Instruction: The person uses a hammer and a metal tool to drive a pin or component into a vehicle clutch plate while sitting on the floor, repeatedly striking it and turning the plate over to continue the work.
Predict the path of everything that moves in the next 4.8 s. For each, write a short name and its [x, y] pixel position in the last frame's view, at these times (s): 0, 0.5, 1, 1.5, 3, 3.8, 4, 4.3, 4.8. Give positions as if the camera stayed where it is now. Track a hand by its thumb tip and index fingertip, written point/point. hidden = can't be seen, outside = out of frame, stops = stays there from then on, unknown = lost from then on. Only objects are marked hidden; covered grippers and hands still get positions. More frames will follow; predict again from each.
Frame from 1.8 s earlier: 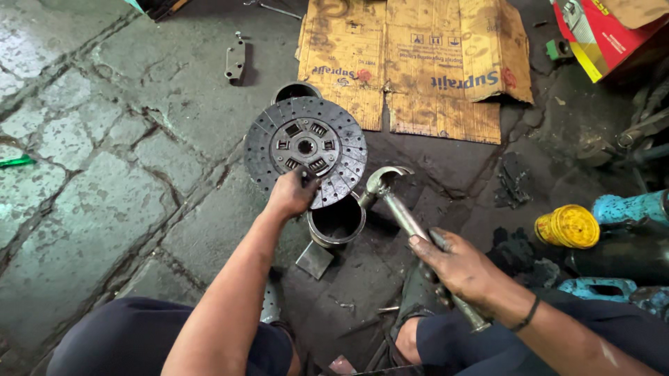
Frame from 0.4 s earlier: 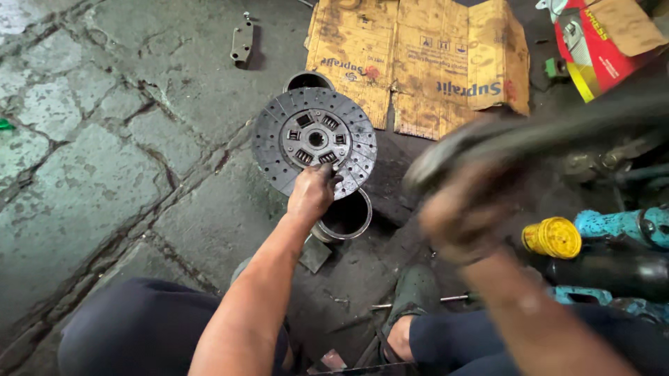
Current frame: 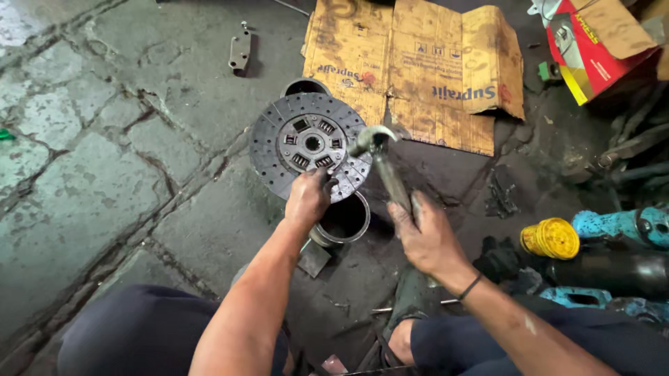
round clutch plate: [313, 144] [313, 144] [313, 144] [313, 144] [305, 160] [306, 153] [306, 154] [308, 163] [308, 157]
steel claw hammer: [393, 183] [403, 145] [379, 204] [542, 133] [426, 212] [424, 223] [422, 226] stops
thin metal punch: [325, 174] [324, 176] [323, 176] [323, 178] [276, 194] [272, 186] [271, 189] [276, 199] [279, 195]
left hand: [331, 184]/[327, 175] [330, 183]/[326, 179] [327, 183]/[325, 182] [329, 186]/[324, 179] [269, 180]/[276, 189] [270, 175]/[280, 180] [273, 177]/[281, 187] [275, 185]/[281, 194] [278, 181]/[282, 191]
right hand: [392, 209]/[404, 212] [401, 163]/[414, 173] [372, 222]/[394, 215] [503, 151]/[512, 123] [424, 223]/[432, 237] [424, 235]/[431, 242] [420, 238]/[430, 248] stops

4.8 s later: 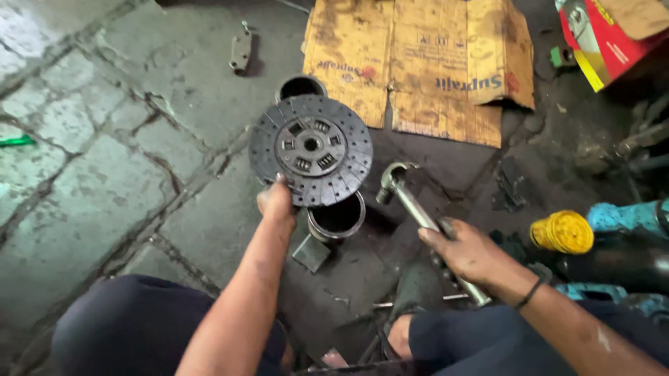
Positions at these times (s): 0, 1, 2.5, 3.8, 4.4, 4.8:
steel claw hammer: [424, 220] [420, 218] [404, 166] [360, 200] [369, 207] [363, 207]
thin metal punch: [283, 186] [325, 172] [334, 180] stops
left hand: [282, 173]/[286, 182] [334, 175]/[329, 170] [339, 185]/[336, 180] [337, 183]/[331, 193] [334, 182]/[327, 188] [336, 182]/[325, 191]
right hand: [420, 232]/[436, 242] [414, 228]/[426, 239] [393, 200]/[408, 186] [359, 219]/[378, 220] [367, 222]/[386, 227] [363, 224]/[382, 226]

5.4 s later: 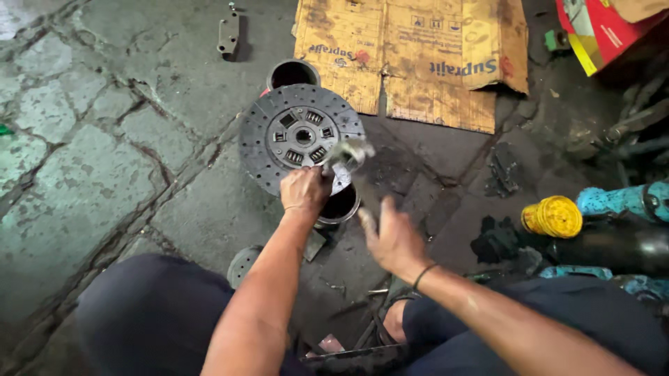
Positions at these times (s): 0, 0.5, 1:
steel claw hammer: [365, 193] [357, 194] [447, 162]
thin metal punch: [325, 172] [323, 173] [262, 128]
left hand: [328, 173]/[319, 180] [329, 174]/[315, 181] [267, 134]/[267, 132]
right hand: [360, 209]/[382, 207] [356, 215]/[377, 213] [448, 180]/[453, 195]

